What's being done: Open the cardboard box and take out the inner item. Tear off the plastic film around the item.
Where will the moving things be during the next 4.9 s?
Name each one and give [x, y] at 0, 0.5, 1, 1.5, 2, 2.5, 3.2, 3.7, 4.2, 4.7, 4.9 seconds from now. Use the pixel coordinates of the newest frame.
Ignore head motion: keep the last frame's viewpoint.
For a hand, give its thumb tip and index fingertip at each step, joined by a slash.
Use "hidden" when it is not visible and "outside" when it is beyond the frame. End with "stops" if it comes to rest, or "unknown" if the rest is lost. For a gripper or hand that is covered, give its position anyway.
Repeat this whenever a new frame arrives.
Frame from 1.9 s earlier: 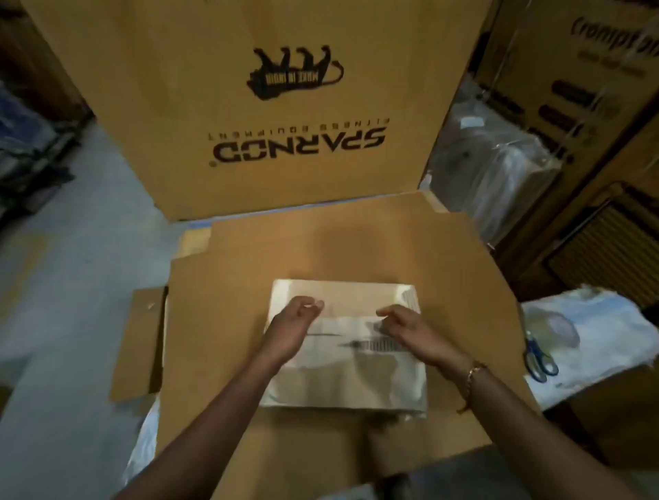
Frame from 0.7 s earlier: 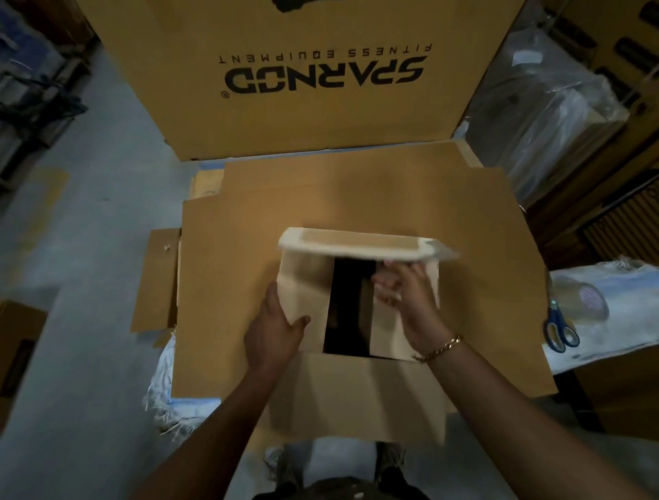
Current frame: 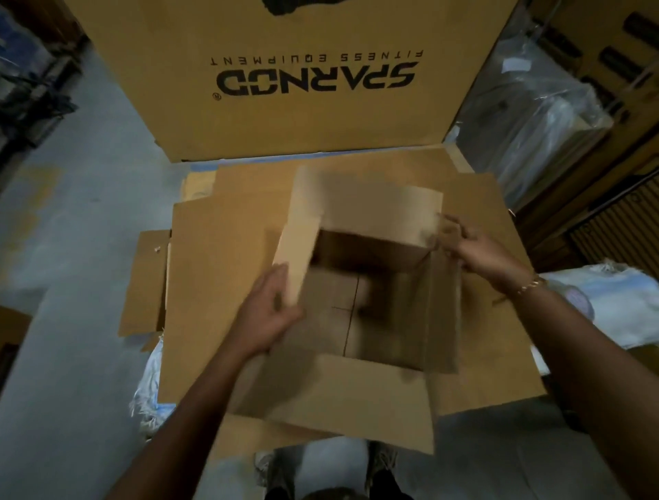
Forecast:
small brown PICO cardboard box: [353, 304] [358, 245] [346, 261] [366, 236] [364, 224] [382, 239] [378, 237] [379, 255] [386, 264] [393, 296] [396, 300]
clear plastic packing tape: hidden hidden hidden hidden [362, 222] [297, 237] [283, 235] [280, 248] [286, 253] [279, 271] [280, 273]
left hand: [304, 307]/[286, 266] [230, 281]/[239, 288] [175, 341]/[198, 333] [263, 184]/[285, 192] [299, 244]/[269, 227] [282, 231]/[285, 228] [261, 220]/[265, 225] [279, 215]/[279, 218] [275, 184]/[279, 217] [273, 226]/[277, 243] [275, 243]/[277, 245]
right hand: [437, 244]/[440, 217] [507, 242]/[514, 223] [441, 237]/[432, 243] [459, 202]/[441, 215] [433, 246]/[437, 233] [360, 316]/[357, 229] [333, 210]/[362, 152] [333, 235]/[361, 170] [338, 245]/[368, 181] [342, 287]/[375, 219] [343, 291]/[377, 223]

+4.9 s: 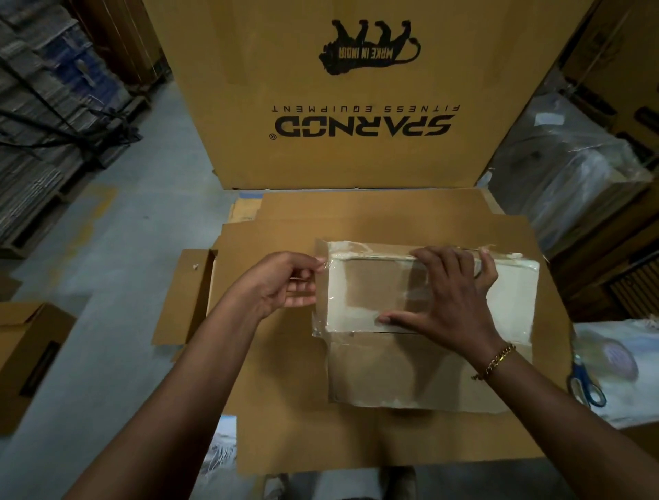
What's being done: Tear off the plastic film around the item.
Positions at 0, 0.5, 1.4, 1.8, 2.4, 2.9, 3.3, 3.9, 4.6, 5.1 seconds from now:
small brown PICO cardboard box: [430, 328] [428, 330] [429, 298] [426, 273] [424, 272] [430, 270] [428, 273] [425, 271] [415, 270] [426, 274]
clear plastic packing tape: [322, 294] [321, 292] [339, 278] [333, 292] [332, 273] [337, 269] [333, 279] [330, 277] [323, 281] [328, 291]
left hand: [323, 266]/[324, 268] [320, 245]/[324, 259] [330, 264]/[336, 242] [312, 312]/[314, 296] [333, 340]/[338, 318] [322, 357]/[331, 359] [337, 297]/[347, 285] [333, 298]/[327, 282] [325, 336]/[325, 328] [336, 338]/[333, 340]
right hand: [381, 314]/[415, 255] [378, 316]/[413, 258] [382, 277]/[415, 221] [382, 250]/[411, 200] [382, 249]/[410, 198] [388, 247]/[416, 199] [387, 250]/[413, 200] [383, 250]/[409, 200] [374, 250]/[397, 202] [373, 265]/[388, 219]

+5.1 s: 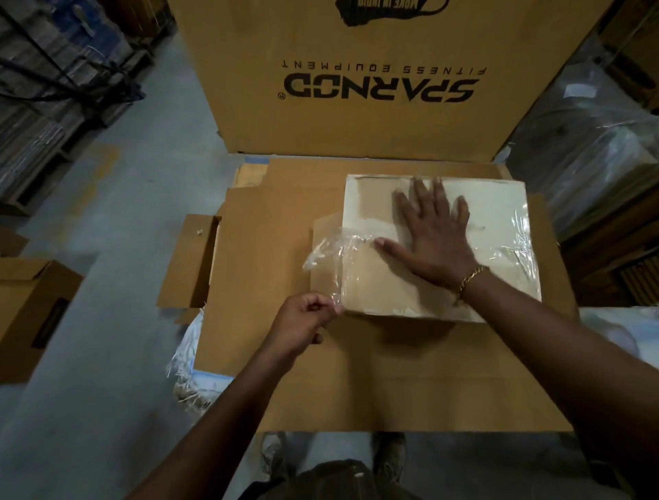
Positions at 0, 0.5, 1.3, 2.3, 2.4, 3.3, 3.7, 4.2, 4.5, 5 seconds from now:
small brown PICO cardboard box: [437, 247] [440, 259] [415, 288] [415, 267] [415, 263] [401, 273] [411, 269] [418, 269] [421, 269] [419, 280]
clear plastic packing tape: [334, 261] [332, 276] [336, 252] [355, 260] [339, 253] [411, 245] [431, 265] outside [511, 301] [515, 320]
left hand: [340, 307]/[337, 310] [345, 314]/[341, 319] [346, 257]/[331, 266] [357, 271]/[355, 255] [323, 245]/[316, 233] [319, 254]/[305, 258] [342, 238]/[324, 229] [344, 231]/[330, 231] [352, 230]/[338, 230] [481, 308]/[488, 216]
right hand: [382, 236]/[401, 188] [364, 279]/[388, 233] [351, 316]/[369, 268] [356, 262]/[351, 253] [357, 251]/[351, 252] [415, 247]/[413, 246] [428, 257]/[411, 257] outside [496, 300]/[528, 293] [496, 314]/[528, 330]

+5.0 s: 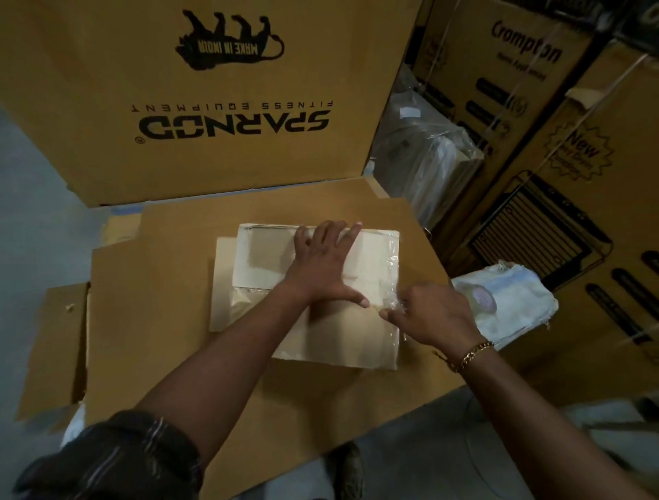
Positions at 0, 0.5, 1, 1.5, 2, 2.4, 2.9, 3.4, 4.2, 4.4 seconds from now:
small brown PICO cardboard box: [314, 295] [322, 297] [318, 301] [319, 322] [320, 324] [318, 307] [321, 293] [324, 287] [330, 281] [331, 281]
clear plastic packing tape: [397, 306] [429, 318] [410, 317] [413, 373] [410, 379] [398, 336] [390, 332] [411, 328] [420, 323] [419, 323]
left hand: [370, 304]/[356, 224] [376, 304]/[363, 229] [376, 307]/[360, 233] [378, 345]/[367, 271] [378, 345]/[365, 274] [377, 320]/[361, 246] [376, 302]/[363, 232] [372, 308]/[366, 221] [384, 307]/[381, 225] [405, 296]/[382, 226]
right hand: [380, 306]/[406, 311] [440, 294]/[431, 287] [392, 253]/[401, 242] [409, 285]/[413, 281] [436, 327]/[429, 321] [407, 315]/[403, 302] [407, 323]/[409, 339] [415, 329]/[411, 317] [425, 323]/[419, 311] [425, 323]/[422, 309]

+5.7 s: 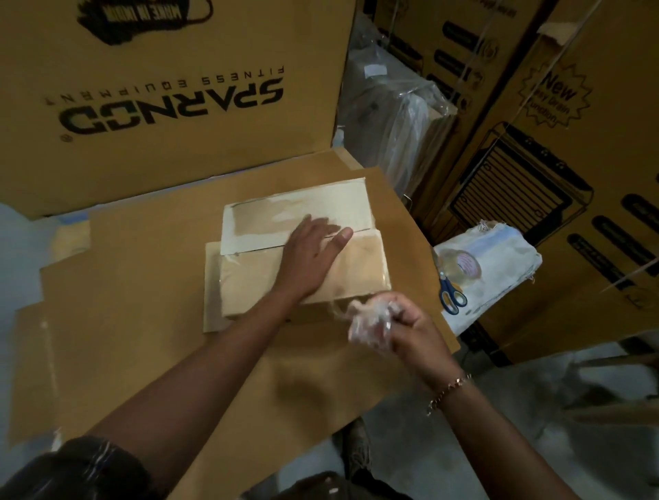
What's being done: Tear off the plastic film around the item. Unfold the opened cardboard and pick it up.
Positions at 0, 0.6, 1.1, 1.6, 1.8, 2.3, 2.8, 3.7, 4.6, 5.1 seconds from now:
small brown PICO cardboard box: [302, 250] [304, 258] [304, 258] [304, 258] [304, 258] [304, 258] [304, 258] [304, 258] [298, 260] [298, 294]
clear plastic packing tape: [371, 323] [285, 287] hidden hidden hidden hidden outside outside hidden hidden
left hand: [349, 228]/[340, 225] [245, 228]/[326, 251] [231, 258]/[294, 254] [223, 269]/[249, 247] [186, 272]/[261, 261] [228, 337]/[252, 325] outside outside [232, 260]/[238, 262] [263, 281]/[241, 273]
right hand: [371, 326]/[367, 310] [277, 283]/[270, 263] [265, 286]/[243, 238] [187, 355]/[196, 282] [227, 304]/[234, 269] [222, 324]/[218, 283] [309, 383]/[301, 385] [328, 386]/[322, 384] [373, 252]/[372, 247] [352, 314]/[356, 321]

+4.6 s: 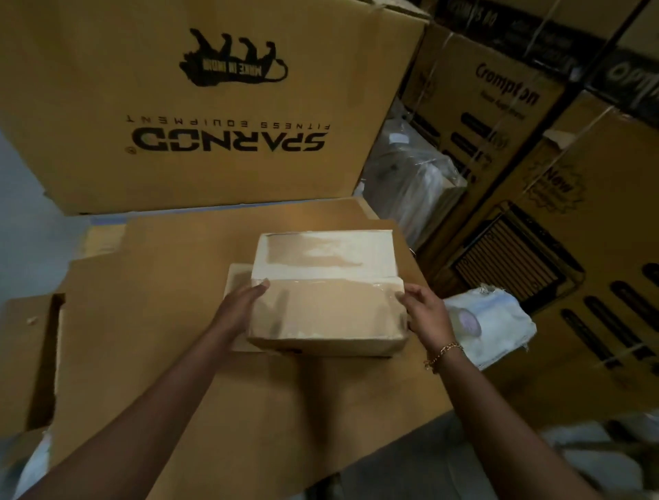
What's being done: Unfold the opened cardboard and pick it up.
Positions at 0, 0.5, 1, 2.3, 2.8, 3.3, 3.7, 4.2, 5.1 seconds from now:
small brown PICO cardboard box: [327, 291] [325, 323] [332, 319] [335, 299] [283, 255] [222, 322] [222, 358] [231, 364] [196, 300]
left hand: [267, 282]/[271, 284] [296, 305]/[268, 296] [319, 336]/[262, 296] [216, 306]/[219, 305] unknown
right hand: [398, 294]/[397, 289] [378, 348]/[379, 356] [352, 293]/[352, 264] [428, 268]/[428, 268] [393, 306]/[398, 307] [330, 309]/[324, 286] [252, 393]/[254, 365] [333, 348]/[334, 345] [318, 301]/[324, 283]

